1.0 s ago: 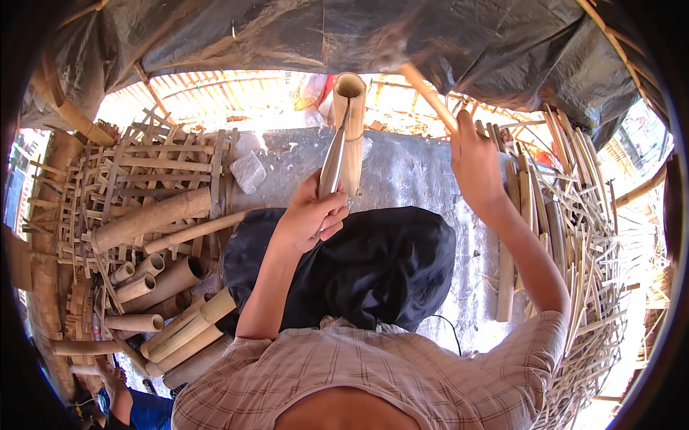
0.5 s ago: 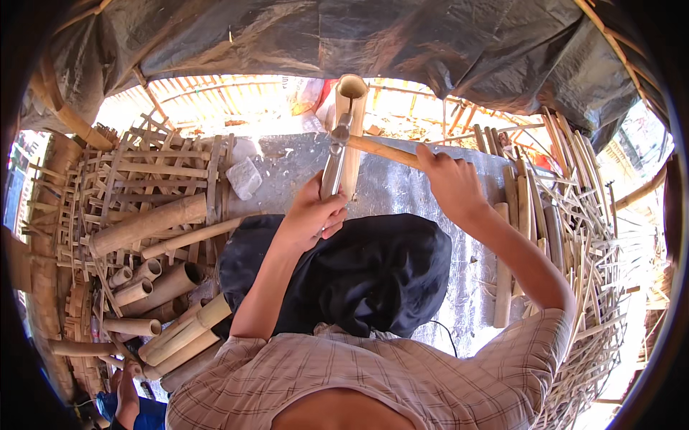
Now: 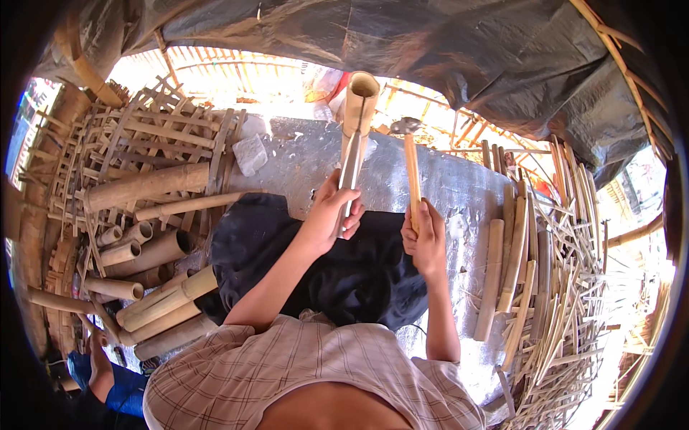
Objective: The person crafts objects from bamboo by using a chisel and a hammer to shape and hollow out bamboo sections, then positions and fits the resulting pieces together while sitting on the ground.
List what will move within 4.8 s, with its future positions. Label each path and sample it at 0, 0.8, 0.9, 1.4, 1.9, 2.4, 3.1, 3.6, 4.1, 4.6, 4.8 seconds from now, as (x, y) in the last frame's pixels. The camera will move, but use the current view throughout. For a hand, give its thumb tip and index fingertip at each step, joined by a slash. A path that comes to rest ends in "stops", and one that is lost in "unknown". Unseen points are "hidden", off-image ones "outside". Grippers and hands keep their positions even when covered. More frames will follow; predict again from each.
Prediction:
wooden-handled hammer: (412, 172) (415, 156) (424, 159) (407, 173) (457, 135) (477, 154) (388, 207) (386, 137) (432, 104) (391, 171) (421, 123)
steel-handled chisel knife: (350, 172) (376, 192) (383, 189) (387, 196) (391, 192) (396, 201) (332, 157) (307, 144) (319, 148) stops
left hand: (359, 194)/(355, 187) (361, 193)/(388, 215) (367, 190)/(393, 208) (372, 192)/(397, 218) (381, 195)/(401, 216) (387, 206)/(401, 224) (325, 181)/(313, 169) (289, 169)/(283, 157) stops
right hand: (422, 202)/(412, 218) (415, 210)/(420, 217) (411, 212)/(420, 221) (409, 212)/(423, 221) (443, 195)/(453, 212) (448, 210)/(460, 223) (383, 228)/(387, 244) (400, 170)/(412, 170) (409, 165)/(423, 163) (408, 198)/(420, 196) (409, 185)/(421, 185)

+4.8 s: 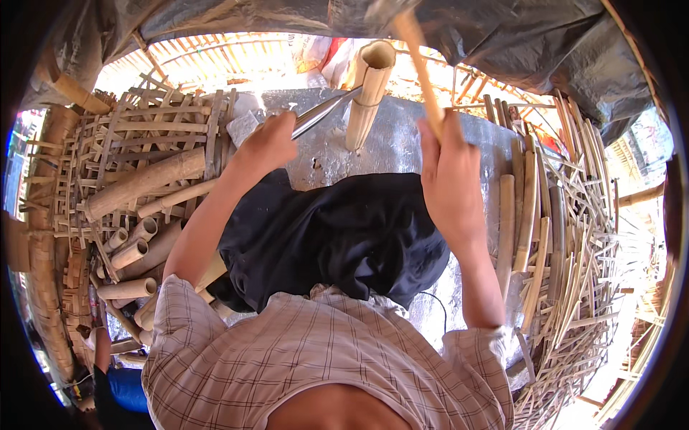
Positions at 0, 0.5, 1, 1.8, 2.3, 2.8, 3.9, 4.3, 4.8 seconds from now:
wooden-handled hammer: (422, 73) (390, 117) (380, 115) (375, 199) (387, 181) (351, 130) (357, 145) (361, 157) (376, 160)
steel-handled chisel knife: (317, 113) (327, 114) (317, 121) (289, 204) (301, 168) (309, 147) (323, 146) (333, 160) (339, 168)
pale hollow bamboo section: (368, 96) (368, 96) (368, 96) (302, 176) (271, 138) (308, 112) (317, 110) stops
left hand: (287, 136)/(285, 126) (294, 134)/(293, 125) (294, 135)/(294, 119) (316, 218)/(304, 221) (331, 180)/(315, 185) (320, 166)/(316, 169) (335, 160)/(328, 158) (343, 173)/(335, 168) (353, 182)/(345, 173)
right hand: (415, 139)/(428, 139) (410, 145)/(424, 144) (403, 157)/(413, 156) (363, 220)/(368, 227) (365, 199)/(370, 207) (338, 154)/(346, 163) (355, 157)/(361, 166) (366, 166)/(371, 173) (374, 166)/(378, 176)

